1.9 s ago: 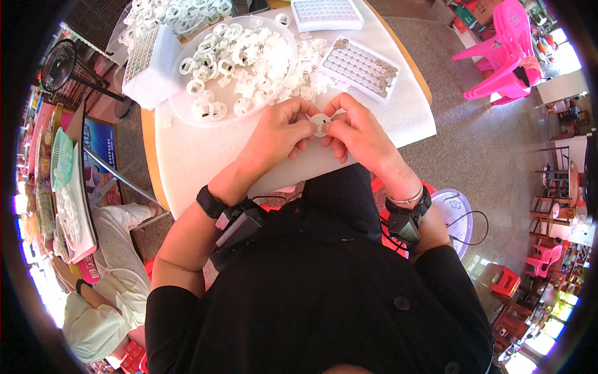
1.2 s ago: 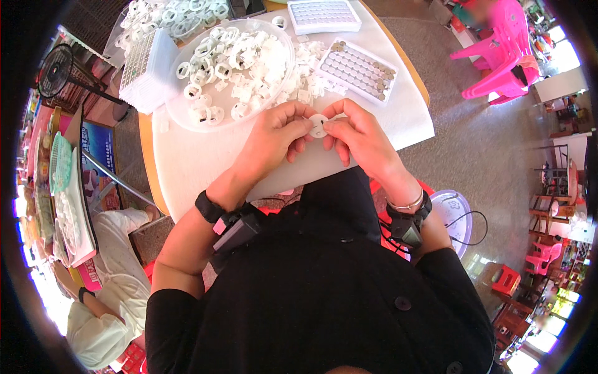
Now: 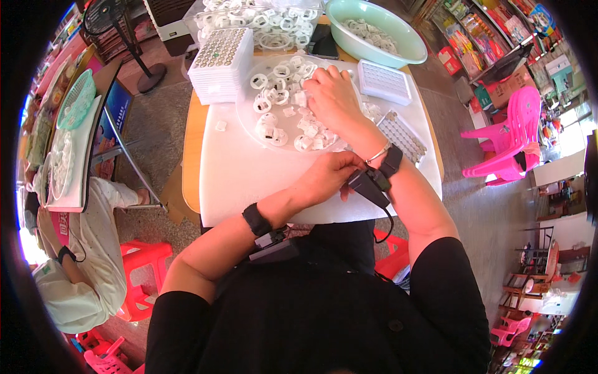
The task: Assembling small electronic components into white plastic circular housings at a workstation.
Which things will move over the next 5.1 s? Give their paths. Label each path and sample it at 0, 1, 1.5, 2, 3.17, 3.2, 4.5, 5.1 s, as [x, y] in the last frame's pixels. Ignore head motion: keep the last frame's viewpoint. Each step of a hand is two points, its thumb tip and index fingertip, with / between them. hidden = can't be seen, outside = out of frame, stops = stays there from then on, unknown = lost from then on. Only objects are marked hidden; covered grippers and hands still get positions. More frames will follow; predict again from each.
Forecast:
white round plastic housing: hidden [364, 140] [364, 164] [361, 167] [365, 179] [365, 178] [361, 171] [365, 175]
left hand: [359, 171]/[364, 173] [353, 152]/[364, 157] [356, 163]/[370, 152] [354, 168]/[369, 157] [357, 168]/[366, 174] [356, 169]/[365, 173] [354, 162]/[364, 161] [356, 167]/[369, 166]
right hand: [311, 97]/[312, 91] [376, 145]/[371, 131] [379, 174]/[378, 162] [373, 171]/[371, 164] [379, 172]/[372, 168] [380, 171]/[372, 168] [414, 143]/[413, 145] [378, 179]/[378, 175]

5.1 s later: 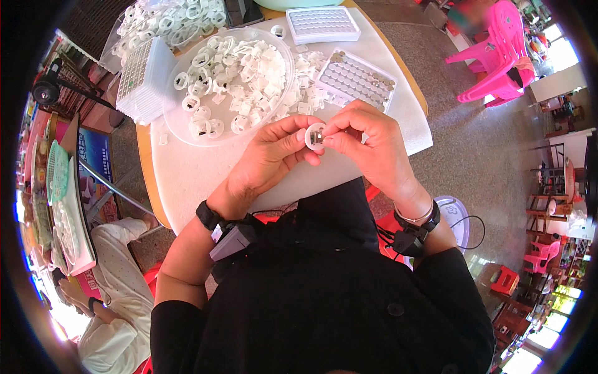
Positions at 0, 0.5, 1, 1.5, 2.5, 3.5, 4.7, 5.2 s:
small silver button cell: hidden hidden hidden [333, 122] [319, 139] hidden hidden hidden
left hand: [303, 131]/[321, 124] [311, 137]/[327, 134] [304, 131]/[318, 127] [303, 127]/[319, 125] [307, 131]/[324, 127] [305, 126]/[318, 127] [302, 120]/[319, 123] [311, 133]/[320, 121]
right hand: [333, 137]/[331, 133] [328, 138]/[332, 127] [383, 93]/[383, 93] [344, 128]/[344, 122] [325, 139]/[320, 129] [322, 137]/[319, 126] [335, 138]/[331, 115] [336, 143]/[330, 117]

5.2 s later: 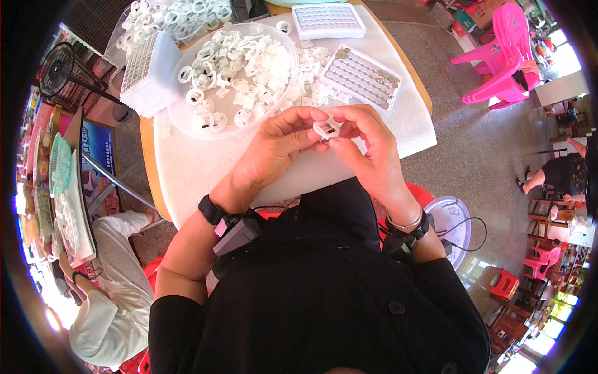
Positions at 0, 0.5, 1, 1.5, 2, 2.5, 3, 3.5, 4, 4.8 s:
white round plastic housing: [327, 128] [328, 128] [328, 134] [330, 148] [335, 160] [328, 145] [325, 140] [326, 134] [326, 134] [327, 129]
small white plastic cover: hidden hidden hidden hidden [334, 113] [343, 134] [337, 133] [333, 132] [330, 132] hidden
left hand: [314, 129]/[323, 117] [323, 139]/[323, 115] [314, 132]/[328, 127] [316, 145]/[332, 141] [327, 161]/[337, 153] [318, 145]/[328, 139] [312, 139]/[325, 133] [311, 132]/[328, 124] [316, 133]/[329, 126] [320, 133]/[325, 122]
right hand: [339, 139]/[333, 113] [343, 126]/[333, 118] [340, 128]/[334, 121] [328, 103]/[323, 96] [344, 115]/[343, 113] [360, 134]/[355, 124] [353, 134]/[346, 128] [347, 139]/[346, 133] [342, 135]/[341, 128] [336, 137]/[336, 124]

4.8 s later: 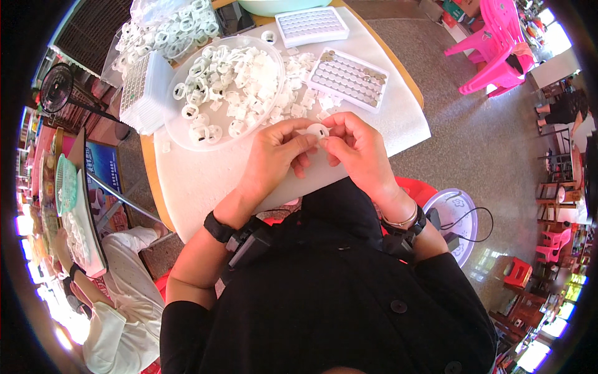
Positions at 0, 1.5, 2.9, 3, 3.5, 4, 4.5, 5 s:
white round plastic housing: hidden hidden [286, 144] [288, 151] [285, 151] [288, 146] [292, 160] [290, 155]
left hand: [310, 137]/[315, 126] [293, 145]/[301, 142] [268, 138]/[292, 134] [272, 144]/[295, 132] [270, 140]/[291, 145] [270, 140]/[288, 133] [278, 151]/[296, 146] [278, 148]/[293, 144]
right hand: [326, 140]/[325, 127] [274, 21]/[267, 10] [305, 136]/[293, 127] [303, 140]/[290, 133] [290, 144]/[284, 135] [303, 141]/[297, 136] [353, 104]/[351, 99] [370, 77]/[369, 76]

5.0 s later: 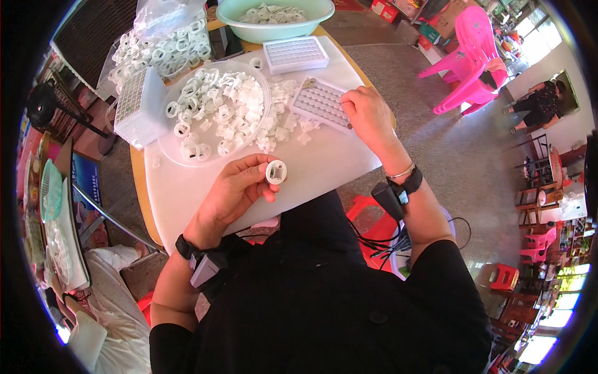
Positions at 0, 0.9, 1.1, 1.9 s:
white round plastic housing: [276, 172] [292, 148] [294, 150] [295, 159]
left hand: [265, 165]/[278, 163] [282, 145]/[295, 142] [287, 148]/[298, 142] [285, 154]/[296, 150]
right hand: [347, 102]/[347, 101] [304, 148]/[304, 144] [304, 148]/[308, 144] [355, 121]/[353, 115]

